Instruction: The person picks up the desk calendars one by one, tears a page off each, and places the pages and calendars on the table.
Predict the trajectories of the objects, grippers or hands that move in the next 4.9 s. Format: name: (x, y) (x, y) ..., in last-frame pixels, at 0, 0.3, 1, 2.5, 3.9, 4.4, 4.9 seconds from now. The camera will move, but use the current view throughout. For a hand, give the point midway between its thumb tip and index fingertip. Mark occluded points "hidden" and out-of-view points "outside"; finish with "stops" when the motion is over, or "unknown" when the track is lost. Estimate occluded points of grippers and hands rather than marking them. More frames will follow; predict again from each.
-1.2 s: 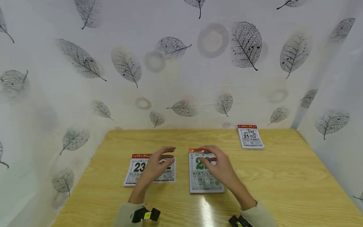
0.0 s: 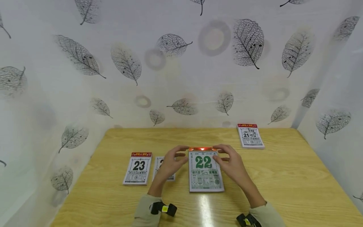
large tear-off calendar with shiny red-gold binding: (205, 170) (205, 170) (205, 170) (204, 166) (201, 160) (202, 154) (202, 148)
large calendar page with green 22: (205, 171) (205, 171) (205, 171) (204, 168) (201, 161) (202, 156) (203, 151)
left hand: (188, 154) (188, 154) (190, 158) (192, 159) (187, 153) (187, 147) (186, 140)
right hand: (213, 153) (214, 154) (215, 157) (215, 159) (211, 152) (213, 146) (214, 140)

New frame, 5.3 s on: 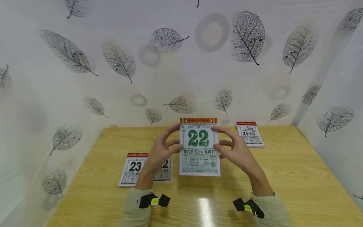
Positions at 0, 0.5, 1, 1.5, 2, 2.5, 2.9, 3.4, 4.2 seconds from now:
large tear-off calendar with shiny red-gold binding: (199, 147) (199, 149) (199, 150) (196, 150) (195, 148) (193, 147) stops
large calendar page with green 22: (199, 149) (199, 152) (199, 152) (196, 153) (195, 150) (193, 149) stops
left hand: (181, 136) (182, 135) (181, 134) (180, 133) (177, 132) stops
right hand: (213, 138) (213, 140) (213, 140) (212, 140) (213, 141) (210, 144) (199, 157) (192, 169) (193, 175)

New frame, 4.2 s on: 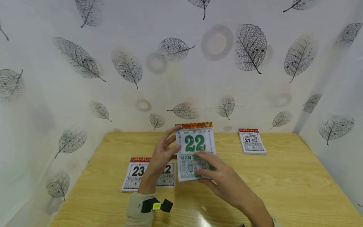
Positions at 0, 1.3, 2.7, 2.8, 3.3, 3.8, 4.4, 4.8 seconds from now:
large tear-off calendar with shiny red-gold binding: (196, 152) (199, 155) (203, 162) (204, 161) (205, 162) (207, 165) stops
large calendar page with green 22: (196, 154) (199, 156) (204, 158) (204, 157) (206, 157) (214, 153) (218, 148) (221, 146)
left hand: (180, 136) (183, 137) (191, 143) (191, 143) (193, 143) stops
right hand: (197, 179) (203, 174) (202, 174) (201, 174) (207, 169) (218, 157) (225, 146) (229, 140)

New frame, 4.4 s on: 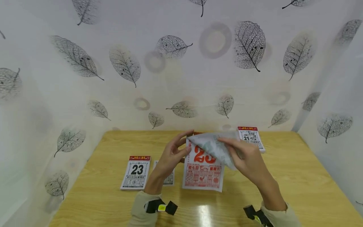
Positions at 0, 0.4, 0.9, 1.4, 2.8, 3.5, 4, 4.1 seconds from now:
large calendar page with green 22: (216, 147) (219, 144) (221, 143) (226, 145) (230, 142) (233, 141) (237, 139) (237, 140)
left hand: (190, 139) (192, 140) (193, 142) (196, 143) stops
right hand: (223, 145) (227, 139) (229, 137) (233, 137) (236, 135) (241, 131) (247, 128) (247, 128)

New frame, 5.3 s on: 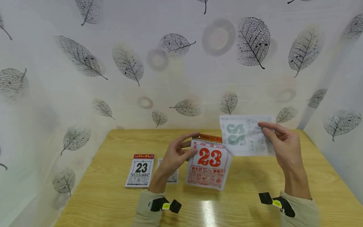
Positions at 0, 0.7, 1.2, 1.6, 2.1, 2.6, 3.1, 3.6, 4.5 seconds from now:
large tear-off calendar with shiny red-gold binding: (209, 161) (205, 159) (204, 158) (203, 158) (201, 161) (199, 163) (198, 165) stops
large calendar page with green 22: (248, 136) (262, 130) (258, 131) (251, 134) (242, 135) (238, 138) (236, 139) (234, 141) (226, 158)
left hand: (197, 142) (191, 140) (189, 139) (189, 140) (189, 142) (188, 143) (188, 147) (187, 148) (186, 149)
right hand: (261, 127) (278, 125) (274, 126) (268, 127) (257, 129) (252, 130) (249, 131) (244, 133) (229, 168)

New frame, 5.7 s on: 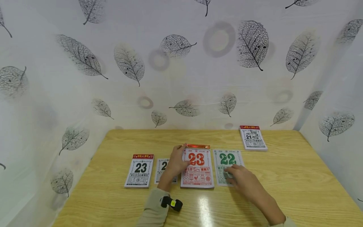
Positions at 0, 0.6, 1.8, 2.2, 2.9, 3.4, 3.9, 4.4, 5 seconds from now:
left hand: (188, 153) (188, 155) (209, 143) (221, 139) (240, 132) (246, 136) (249, 142) (247, 144) (248, 147)
right hand: (226, 179) (226, 181) (246, 151) (255, 143) (265, 137) (266, 136) (265, 141) (264, 144) (264, 146)

